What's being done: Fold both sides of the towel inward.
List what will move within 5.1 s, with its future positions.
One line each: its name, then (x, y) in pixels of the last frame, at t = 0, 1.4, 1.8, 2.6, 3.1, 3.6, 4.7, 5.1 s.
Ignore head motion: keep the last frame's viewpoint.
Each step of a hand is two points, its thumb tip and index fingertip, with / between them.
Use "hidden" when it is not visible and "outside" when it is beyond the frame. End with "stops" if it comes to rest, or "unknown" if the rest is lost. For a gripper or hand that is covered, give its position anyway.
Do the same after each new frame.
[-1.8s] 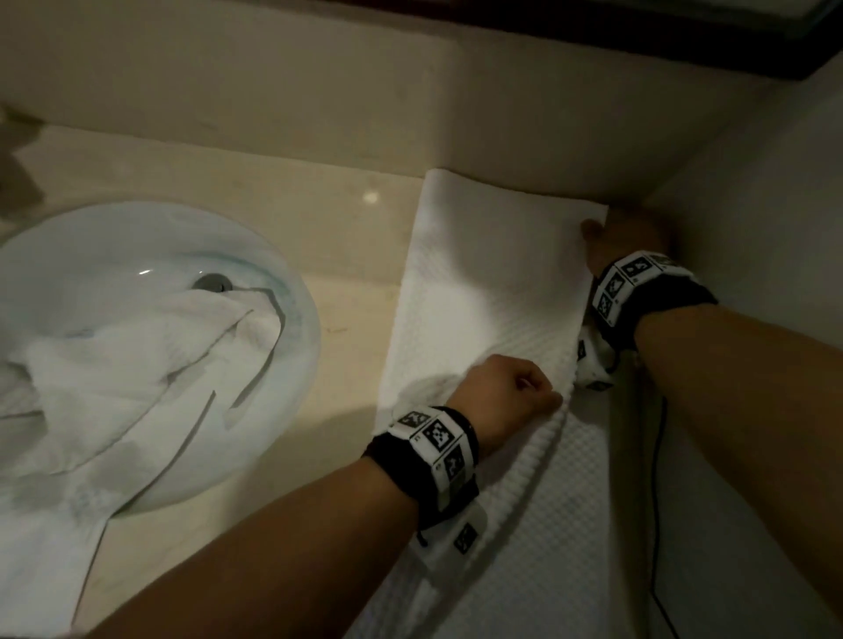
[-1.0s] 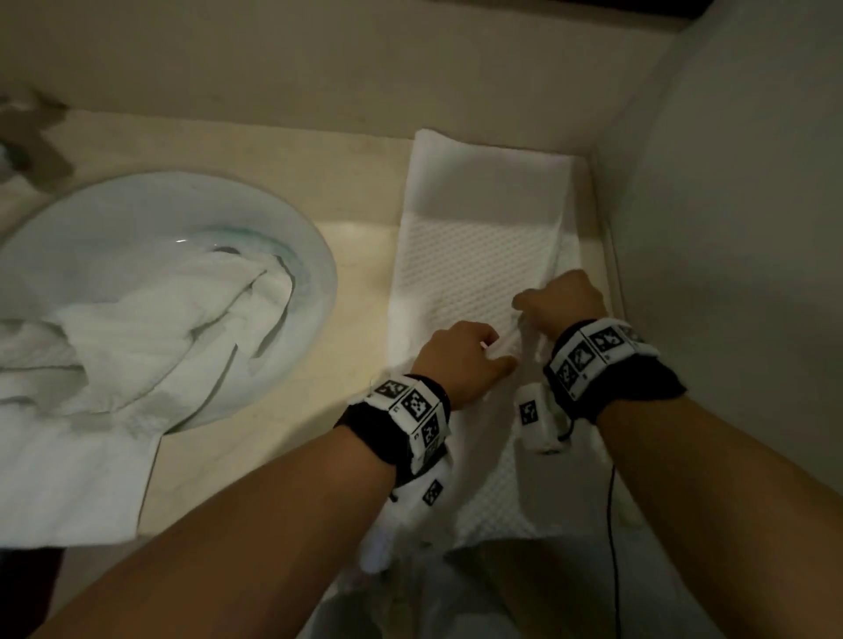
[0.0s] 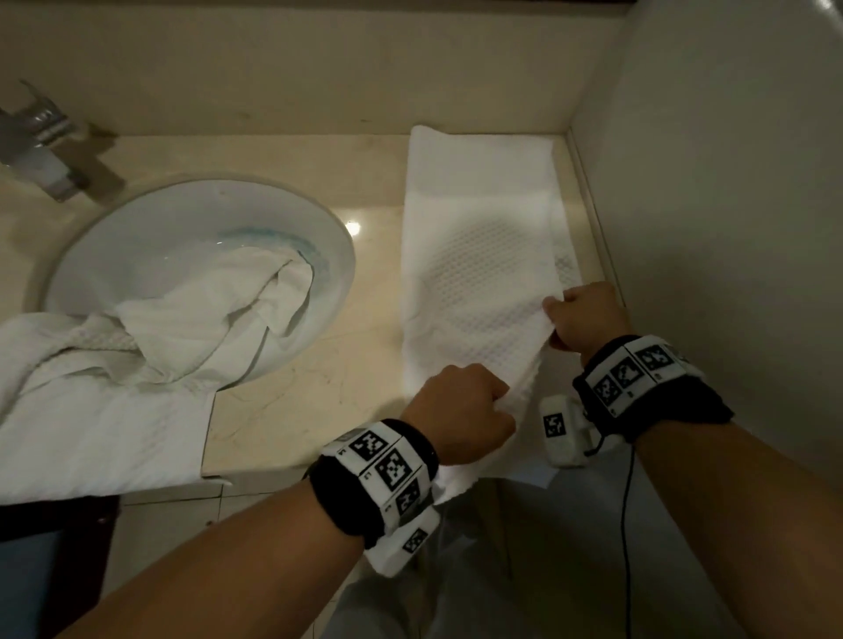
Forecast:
white textured towel: (481, 310) (513, 314) (507, 322) (514, 330) (519, 345) (519, 346) (521, 405) (520, 420)
left hand: (503, 414)/(488, 428) (567, 443)/(569, 452) (485, 395)/(486, 400) (461, 387)/(464, 385) (428, 423)/(434, 453) (474, 483)/(456, 458) (487, 556)/(470, 516) (488, 608)/(467, 582)
right hand: (542, 302)/(543, 322) (569, 399)/(576, 394) (602, 421)/(594, 436) (610, 443)/(601, 451) (625, 440)/(619, 448) (630, 448)/(615, 455) (588, 537)/(583, 525) (589, 576)/(577, 555)

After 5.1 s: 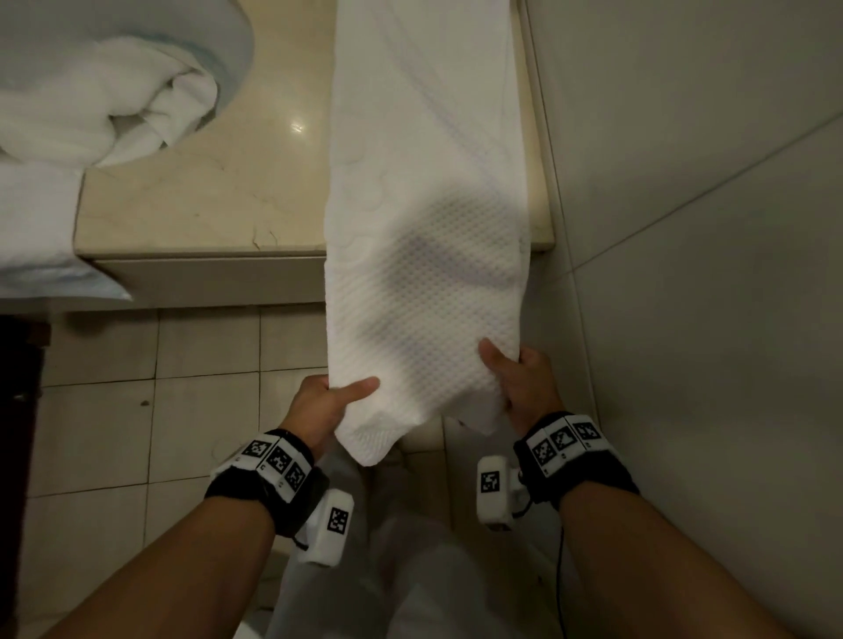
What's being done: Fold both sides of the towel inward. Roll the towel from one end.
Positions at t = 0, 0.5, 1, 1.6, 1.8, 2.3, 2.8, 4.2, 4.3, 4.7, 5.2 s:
white textured towel: (425, 211) (405, 229) (391, 243) (388, 260) (387, 262) (391, 267) (389, 282) (380, 257) (379, 255) (379, 253) (370, 243)
left hand: (386, 384)/(375, 378) (313, 369)/(322, 355) (306, 402)/(307, 341) (313, 412)/(297, 347) (304, 419)/(274, 345) (318, 432)/(312, 415) (279, 427)/(292, 409) (268, 391)/(307, 392) (297, 385)/(297, 395) (261, 368)/(248, 379) (281, 361)/(280, 380)
right hand: (476, 340)/(474, 345) (439, 434)/(448, 385) (439, 440)/(464, 413) (452, 442)/(450, 457) (474, 434)/(467, 452) (489, 429)/(483, 440) (504, 464)/(494, 460) (531, 406)/(523, 398) (529, 400)/(520, 395) (515, 402)/(496, 404) (460, 428)/(464, 403)

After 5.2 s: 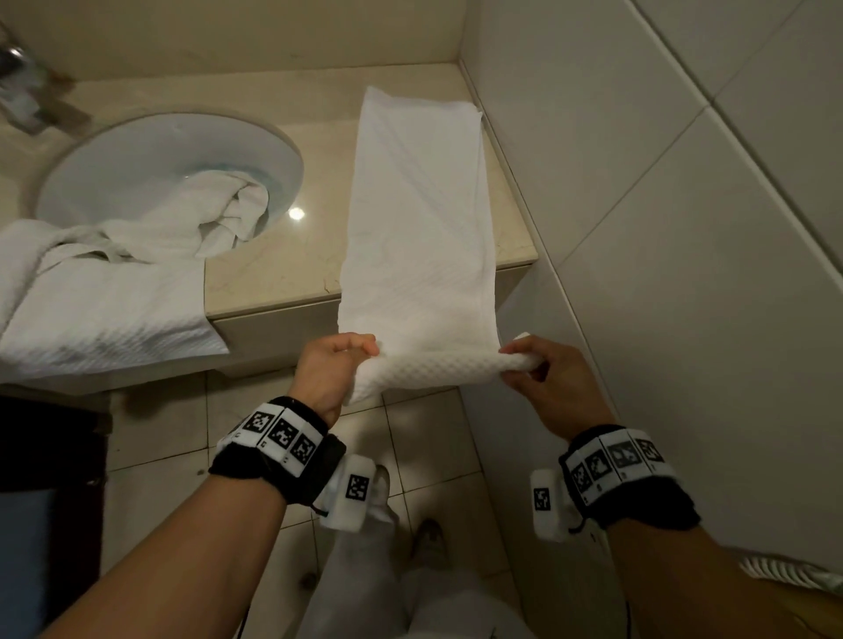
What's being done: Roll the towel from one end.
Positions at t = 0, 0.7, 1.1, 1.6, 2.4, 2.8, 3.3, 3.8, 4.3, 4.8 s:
white textured towel: (421, 264) (417, 250) (412, 243) (411, 235) (403, 229) (403, 216) (407, 210) (410, 193) (412, 183) (413, 165)
left hand: (369, 356)/(379, 359) (361, 324)/(366, 332) (348, 315)/(356, 307) (366, 327)/(354, 287) (355, 275)/(352, 266) (351, 289)/(347, 264) (349, 241)/(352, 232) (360, 234)/(360, 197) (364, 190)/(358, 189) (363, 169)/(361, 163)
right hand: (501, 376)/(500, 356) (492, 334)/(492, 338) (471, 371)/(475, 325) (481, 316)/(478, 320) (459, 318)/(470, 296) (469, 277)/(469, 274) (449, 305)/(462, 255) (463, 233)/(468, 234) (463, 209)/(477, 209) (453, 214)/(462, 189)

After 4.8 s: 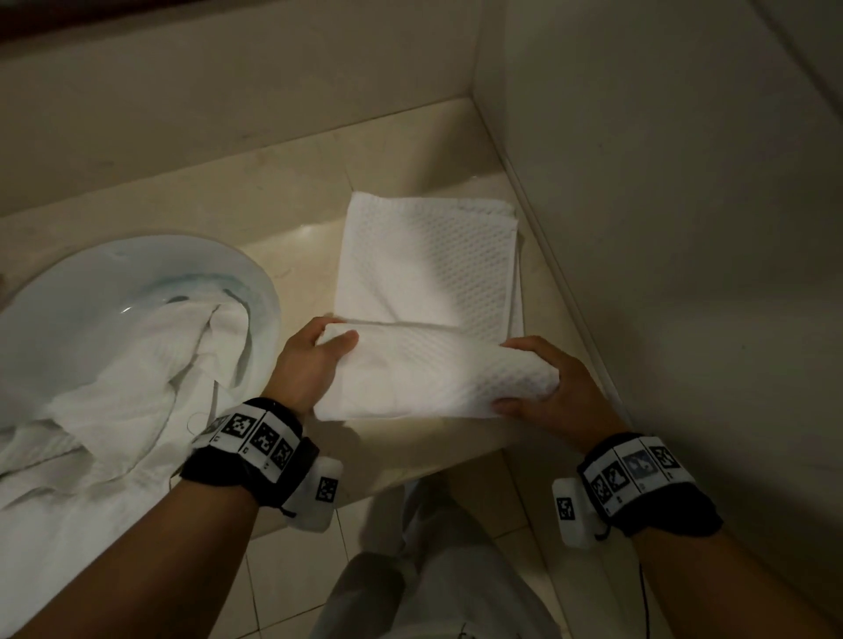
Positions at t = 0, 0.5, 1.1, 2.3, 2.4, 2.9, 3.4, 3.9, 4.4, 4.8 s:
white textured towel: (428, 323) (437, 300) (422, 285) (396, 265) (397, 266) (379, 296) (371, 326) (322, 371) (36, 324) outside
left hand: (359, 330)/(354, 321) (375, 340)/(358, 276) (351, 266)/(348, 285) (341, 200)/(337, 204) (345, 201)/(337, 205) (357, 205)/(314, 205) (378, 261)/(361, 251) (317, 317)/(313, 260) outside outside
right hand: (494, 411)/(501, 353) (500, 323)/(516, 297) (471, 340)/(506, 262) (458, 262)/(473, 299) (452, 262)/(481, 300) (396, 258)/(408, 274) (368, 288)/(379, 278) (292, 289)/(296, 274) outside/(16, 222) outside

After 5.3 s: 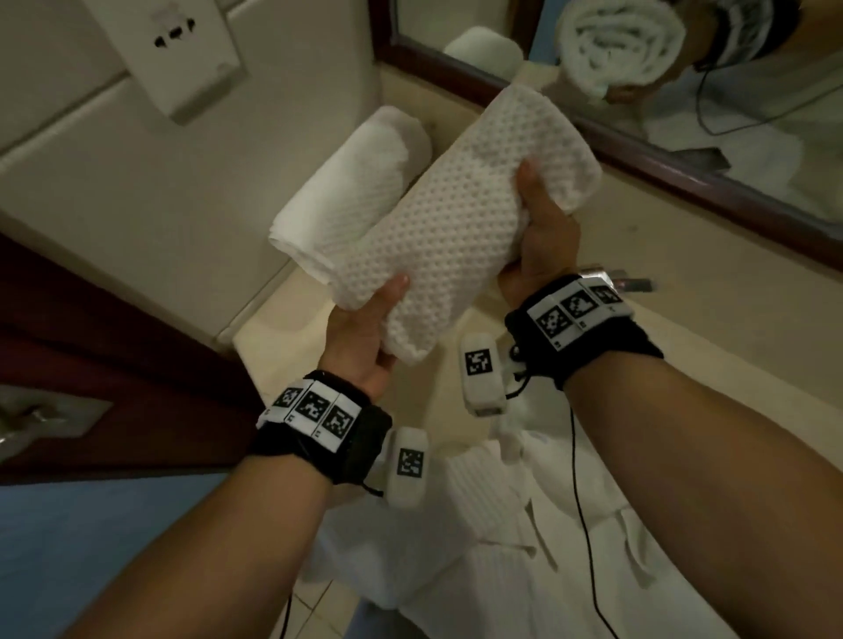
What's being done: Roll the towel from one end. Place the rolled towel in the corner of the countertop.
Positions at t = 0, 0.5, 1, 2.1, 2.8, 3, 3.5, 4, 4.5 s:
white textured towel: (454, 224) (435, 238) (429, 233) (412, 217) (405, 204) stops
left hand: (418, 281)/(394, 268) (403, 273)/(382, 255) (404, 271)/(389, 258) (324, 242)/(344, 251) (388, 314)/(395, 320) (469, 367)/(477, 373) (637, 467)/(629, 457) (569, 455)/(555, 425) (559, 465)/(535, 437)
right hand: (514, 166)/(504, 178) (419, 254)/(477, 204) (416, 207)/(494, 201) (407, 190)/(466, 177) (467, 304)/(468, 303) (532, 393)/(531, 391) (674, 496)/(675, 492) (667, 521)/(681, 517) (670, 533)/(679, 531)

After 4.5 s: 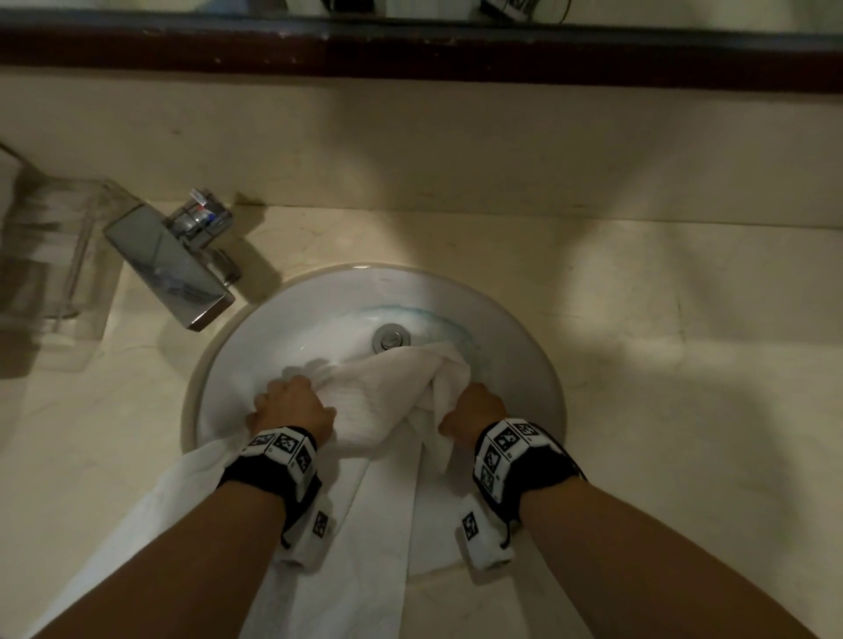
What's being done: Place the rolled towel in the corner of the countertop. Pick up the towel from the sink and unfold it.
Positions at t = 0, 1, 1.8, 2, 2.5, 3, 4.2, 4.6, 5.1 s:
white textured towel: (358, 487) (361, 466) (368, 480) (354, 506) outside hidden hidden hidden hidden
left hand: (328, 411)/(302, 394) (319, 363)/(312, 368) (296, 499)/(313, 486) outside unknown
right hand: (445, 417)/(466, 405) (451, 394)/(450, 388) (348, 504)/(333, 510) outside unknown

